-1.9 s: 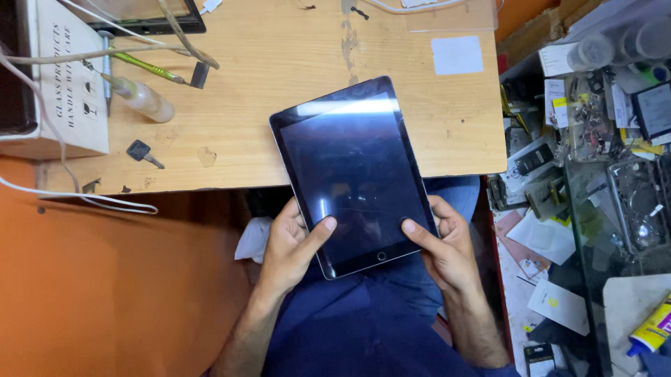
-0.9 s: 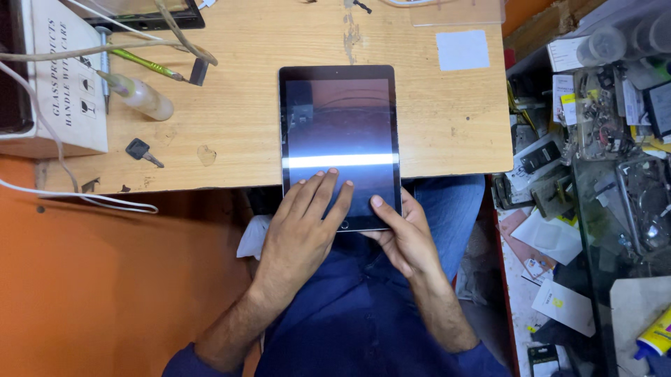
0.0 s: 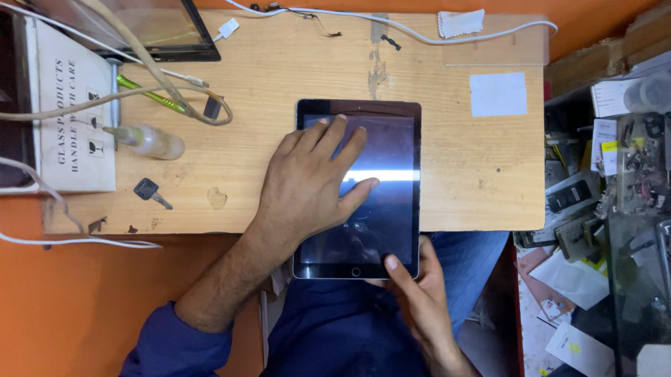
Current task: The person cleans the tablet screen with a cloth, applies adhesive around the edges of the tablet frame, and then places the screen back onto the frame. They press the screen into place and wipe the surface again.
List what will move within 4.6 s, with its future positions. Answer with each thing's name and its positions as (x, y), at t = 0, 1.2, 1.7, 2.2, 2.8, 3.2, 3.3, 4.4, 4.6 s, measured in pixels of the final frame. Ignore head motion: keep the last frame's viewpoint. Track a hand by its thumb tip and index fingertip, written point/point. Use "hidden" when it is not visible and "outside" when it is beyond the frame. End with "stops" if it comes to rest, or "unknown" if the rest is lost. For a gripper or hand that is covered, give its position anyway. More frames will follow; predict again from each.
black tablet: (356, 188) (411, 296) (420, 288) (438, 272) (415, 274) (416, 287) (421, 297) (475, 238) (460, 231)
left hand: (371, 183)/(359, 130) (401, 280)/(408, 255) (404, 255)/(409, 223) (353, 264)/(361, 232) (350, 254)/(349, 239) (358, 287)/(358, 262) (367, 307)/(365, 279) (378, 291)/(385, 271) (362, 272)/(373, 258)
right hand: (395, 258)/(399, 238) (435, 326)/(440, 306) (481, 310)/(482, 297) (501, 313)/(501, 286) (478, 315)/(478, 290) (465, 323)/(468, 303) (468, 329)/(464, 314) (572, 232)/(579, 225) (559, 239)/(555, 200)

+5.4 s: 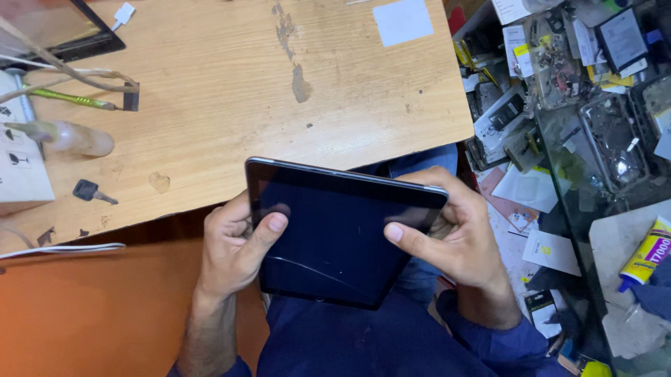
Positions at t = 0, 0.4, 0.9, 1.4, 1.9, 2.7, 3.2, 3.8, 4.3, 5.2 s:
black tablet: (335, 232) (374, 169) (401, 124) (405, 124) (405, 126) (377, 141) (367, 151) (317, 120) stops
left hand: (280, 215)/(288, 205) (276, 212)/(301, 179) (319, 229)/(312, 192) (320, 230)/(315, 195) (300, 227)/(313, 197) (295, 225)/(296, 209) (295, 229)/(293, 220) (261, 188)/(258, 165) (266, 188)/(267, 181) (267, 188)/(269, 179)
right hand: (393, 230)/(393, 189) (436, 152)/(425, 120) (469, 128)/(472, 93) (470, 131)/(475, 96) (472, 132)/(477, 108) (435, 134)/(485, 97) (422, 137)/(461, 99) (362, 84)/(391, 32) (366, 80)/(396, 32) (367, 81)/(400, 31)

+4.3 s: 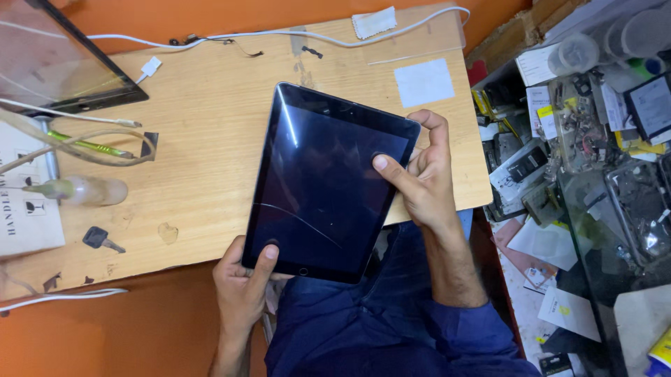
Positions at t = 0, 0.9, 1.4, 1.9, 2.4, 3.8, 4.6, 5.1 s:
black tablet: (327, 183) (329, 188) (322, 188) (291, 186) (284, 183) (290, 171) stops
small folded white cloth: (374, 22) (374, 22) (374, 22) (374, 22) hidden (368, 315) (405, 265) (349, 269)
needle-tip squeeze bottle: (89, 191) (89, 191) (89, 191) (89, 191) (89, 191) (89, 191) (84, 204) (234, 294)
left hand: (271, 247)/(274, 237) (272, 249)/(275, 237) (272, 255)/(269, 230) (261, 274)/(252, 255) (270, 265)/(256, 252) (355, 322)/(352, 317) (113, 201)/(63, 193) (255, 307)/(261, 302)
right hand: (378, 160)/(409, 118) (378, 162)/(413, 119) (362, 149)/(381, 118) (322, 118)/(336, 93) (344, 19)/(361, 12) (386, 306)/(380, 298) (420, 285)/(407, 270) (375, 285)/(353, 265)

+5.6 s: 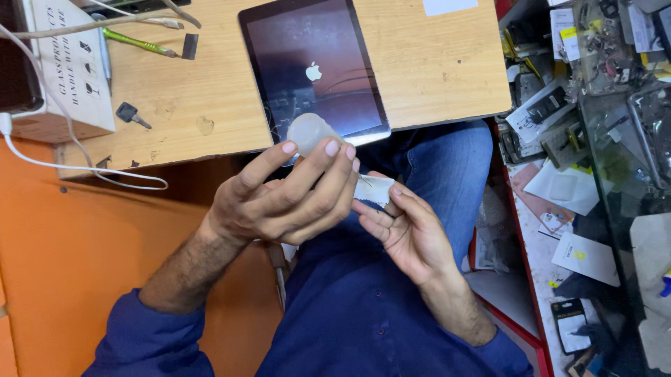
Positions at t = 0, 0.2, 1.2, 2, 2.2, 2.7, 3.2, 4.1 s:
small folded white cloth: (373, 190) (371, 189) (363, 178) (451, 107) (443, 109) (399, 109) (394, 101) (373, 32)
needle-tip squeeze bottle: (318, 141) (319, 141) (294, 127) (160, 75) (166, 76) stops
left hand: (338, 169)/(346, 167) (335, 167)/(344, 167) (316, 149)/(327, 142) (183, 76)/(144, 59) (196, 85)/(131, 59) (374, 96)/(351, 48) (371, 96)/(351, 46) (366, 100)/(352, 47)
right hand: (398, 189)/(372, 177) (394, 188)/(369, 176) (391, 177)/(365, 164) (473, 111)/(458, 94) (465, 107)/(455, 92) (399, 139)/(399, 109) (398, 140)/(389, 103) (378, 84)/(370, 36)

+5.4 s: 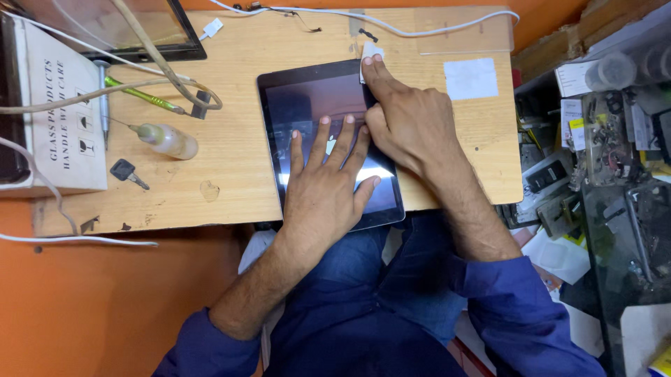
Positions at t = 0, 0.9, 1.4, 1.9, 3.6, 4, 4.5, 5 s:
small folded white cloth: (371, 60) (350, 48) (244, 67) (249, 117) hidden (286, 234) (403, 215) (399, 182)
right hand: (376, 111)/(370, 58) (373, 90)/(343, 52) (282, 96)/(248, 73) (294, 131)/(259, 118) (282, 197)/(280, 162) (319, 291)/(288, 247) (420, 261)/(401, 226) (401, 229)/(399, 184)

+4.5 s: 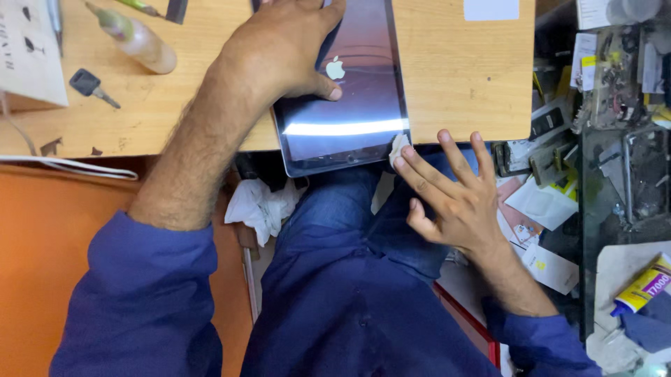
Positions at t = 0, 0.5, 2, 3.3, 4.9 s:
small folded white cloth: (399, 151) (392, 115) (379, 16) outside outside
left hand: (337, 102)/(337, 5) (363, 117)/outside (366, 114)/outside (279, 188)/(274, 172) (297, 196)/(308, 185)
right hand: (415, 199)/(398, 162) (399, 163)/(399, 113) (388, 73)/(383, 15) (299, 35)/outside unknown

